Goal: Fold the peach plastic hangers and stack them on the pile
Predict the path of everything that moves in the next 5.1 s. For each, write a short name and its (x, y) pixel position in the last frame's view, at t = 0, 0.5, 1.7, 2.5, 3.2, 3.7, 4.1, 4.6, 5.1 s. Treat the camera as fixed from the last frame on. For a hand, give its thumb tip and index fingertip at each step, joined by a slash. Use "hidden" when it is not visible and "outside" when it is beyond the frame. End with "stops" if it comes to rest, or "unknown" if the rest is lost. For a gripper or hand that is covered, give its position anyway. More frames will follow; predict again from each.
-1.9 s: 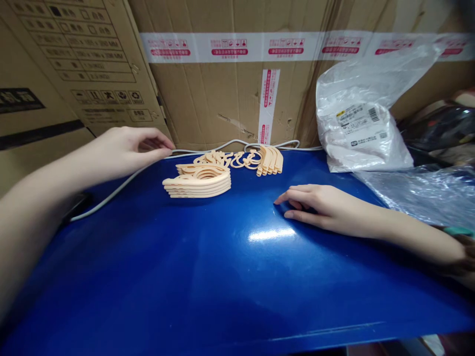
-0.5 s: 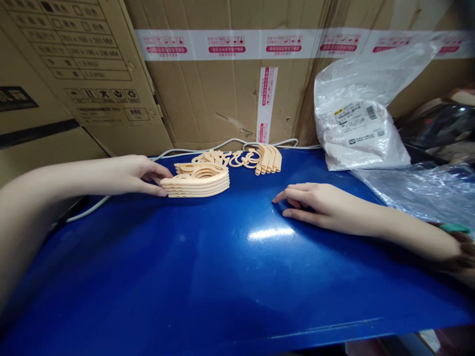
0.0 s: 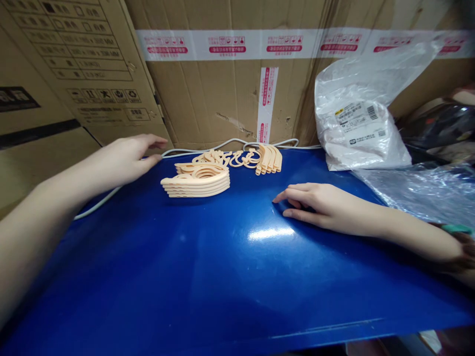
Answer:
peach plastic hanger hook: hidden hidden hidden hidden hidden (248, 153) (247, 149) (272, 202) (263, 209)
left hand: (164, 155)/(165, 143) (186, 170)/(188, 153) (252, 219)/(269, 194) unknown
right hand: (285, 214)/(274, 206) (286, 214)/(274, 206) (285, 214)/(275, 203) (281, 213)/(266, 202) (267, 150)/(255, 150) (249, 157)/(249, 159) (248, 153)/(249, 152) (275, 206)/(280, 208) (266, 215)/(267, 218)

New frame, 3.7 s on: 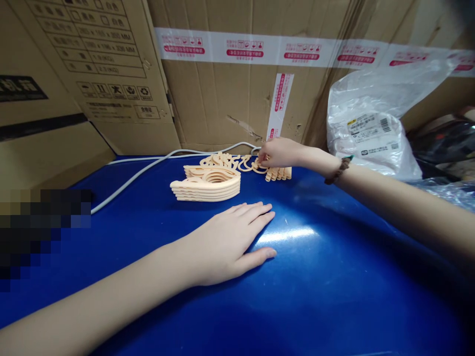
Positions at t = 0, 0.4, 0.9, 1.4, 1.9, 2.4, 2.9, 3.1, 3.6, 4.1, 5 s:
peach plastic hanger hook: (261, 158) (261, 154) (291, 211) (283, 219) (285, 222) (285, 222) (285, 222) (285, 222) (285, 222) (285, 223) (291, 202)
peach plastic hanger arm: (284, 173) (284, 173) (284, 173) (284, 173) (284, 173) (284, 173) (284, 173) (284, 173) (296, 169) (306, 178) (279, 238)
peach plastic hanger arm: (289, 173) (289, 173) (289, 173) (289, 173) (289, 173) (289, 173) (291, 166) (290, 167) (300, 169) (313, 178) (290, 235)
left hand: (277, 254)/(275, 215) (278, 254)/(276, 215) (279, 254)/(275, 207) (279, 256)/(279, 219) (281, 258)/(281, 222) (278, 256)/(280, 222) (277, 255)/(280, 221) (278, 255)/(279, 221) (278, 256)/(279, 221) (276, 246)/(274, 231) (271, 227)/(270, 221)
right hand: (263, 163)/(261, 164) (263, 158)/(263, 157) (295, 217)/(300, 218) (289, 227)/(287, 230) (285, 187)/(285, 190) (278, 163)/(292, 167) (288, 162)/(289, 166) (286, 162)/(290, 167) (291, 168)/(292, 165) (298, 176)/(307, 175) (286, 217)/(289, 231)

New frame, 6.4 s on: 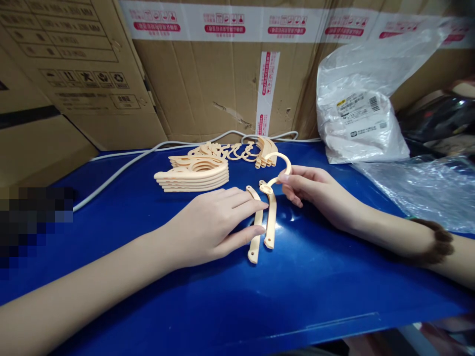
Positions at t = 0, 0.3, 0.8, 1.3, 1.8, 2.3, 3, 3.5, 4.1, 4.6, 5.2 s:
peach plastic hanger arm: (258, 223) (236, 234) (238, 211) (235, 214) (240, 207) (240, 208) (247, 208) (249, 207) (253, 208) (244, 208) (242, 208)
left hand: (264, 228)/(268, 209) (259, 227)/(249, 226) (248, 209)/(236, 210) (243, 216)/(230, 214) (243, 209)/(233, 214) (244, 210)/(229, 221) (253, 211)/(236, 222) (256, 215)/(239, 222) (260, 216)/(243, 222) (259, 215)/(241, 220) (262, 214)/(241, 218)
right hand: (277, 177)/(282, 189) (278, 177)/(281, 186) (279, 176)/(281, 184) (273, 184)/(276, 187) (276, 181)/(278, 185) (277, 183)/(279, 178) (281, 177)/(287, 176) (278, 181)/(278, 169) (277, 184)/(274, 172) (277, 186)/(278, 174) (278, 185)/(282, 171)

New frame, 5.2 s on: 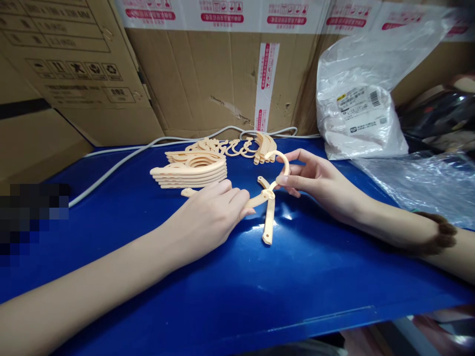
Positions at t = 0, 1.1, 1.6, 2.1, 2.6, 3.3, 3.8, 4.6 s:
peach plastic hanger hook: (281, 172) (280, 174) (279, 178) (278, 179) (257, 173) (252, 175) (250, 170) (249, 178)
peach plastic hanger arm: (239, 204) (237, 206) (239, 207) (238, 209) (231, 219) (221, 223) (219, 220) (215, 224)
peach plastic hanger arm: (270, 211) (270, 211) (270, 211) (270, 211) (270, 211) (287, 214) (284, 202) (287, 207)
left hand: (259, 209)/(239, 214) (258, 213)/(236, 216) (259, 214)/(238, 218) (255, 213)/(243, 218) (256, 212)/(257, 207) (255, 202)/(254, 201) (254, 197)/(252, 196) (255, 194)/(257, 198)
right hand: (276, 179)/(280, 165) (275, 182)/(266, 159) (276, 185)/(264, 153) (273, 188)/(260, 157) (269, 207)/(256, 191) (273, 208)/(278, 206) (270, 208)/(264, 199) (269, 216)/(275, 217)

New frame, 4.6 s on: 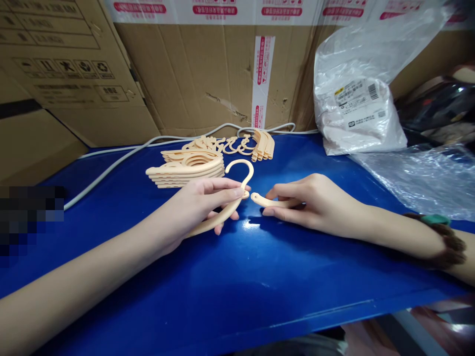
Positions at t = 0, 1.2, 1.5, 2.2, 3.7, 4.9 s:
peach plastic hanger hook: (245, 175) (251, 180) (251, 179) (253, 181) (259, 188) (260, 186)
peach plastic hanger arm: (212, 222) (216, 231) (215, 231) (218, 231) (223, 221) (211, 210)
peach plastic hanger arm: (284, 204) (280, 210) (280, 210) (282, 212) (284, 215) (283, 202)
left hand: (251, 191)/(253, 196) (255, 197)/(254, 207) (255, 200)/(253, 209) (255, 203)/(258, 209) (261, 212)/(260, 218) (250, 217)/(234, 224)
right hand: (266, 214)/(272, 214) (270, 218)/(251, 209) (269, 220)/(255, 216) (269, 217)/(277, 226) (271, 225)/(268, 230) (272, 218)/(269, 217)

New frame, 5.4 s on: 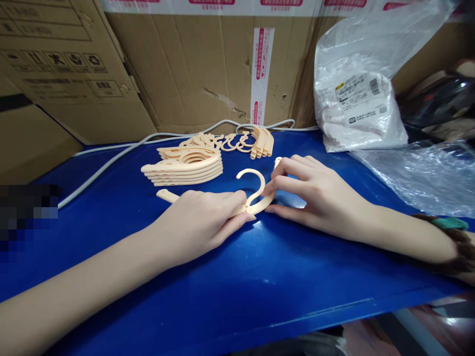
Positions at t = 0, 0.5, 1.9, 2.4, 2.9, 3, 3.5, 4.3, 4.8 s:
peach plastic hanger hook: (257, 184) (256, 182) (250, 183) (263, 179) (266, 186) (266, 186) (267, 186) (266, 181) (266, 177)
peach plastic hanger arm: (206, 209) (206, 209) (232, 224) (251, 216) (253, 202) (252, 201) (255, 200) (258, 199) (262, 211)
peach plastic hanger arm: (272, 190) (269, 185) (261, 179) (270, 172) (270, 174) (270, 175) (272, 176) (267, 175) (269, 165)
left hand: (249, 215)/(232, 221) (249, 215)/(233, 220) (257, 230)/(240, 232) (254, 222)/(241, 223) (244, 204)/(244, 201) (242, 202)/(245, 196) (238, 197)/(242, 199) (238, 194)/(241, 192) (204, 120)/(206, 128)
right hand: (270, 204)/(268, 198) (272, 203)/(263, 196) (264, 206)/(264, 202) (282, 189)/(281, 191) (287, 183)/(277, 186) (288, 183)/(277, 181) (284, 180)/(277, 179) (266, 205)/(263, 199) (267, 213)/(272, 219)

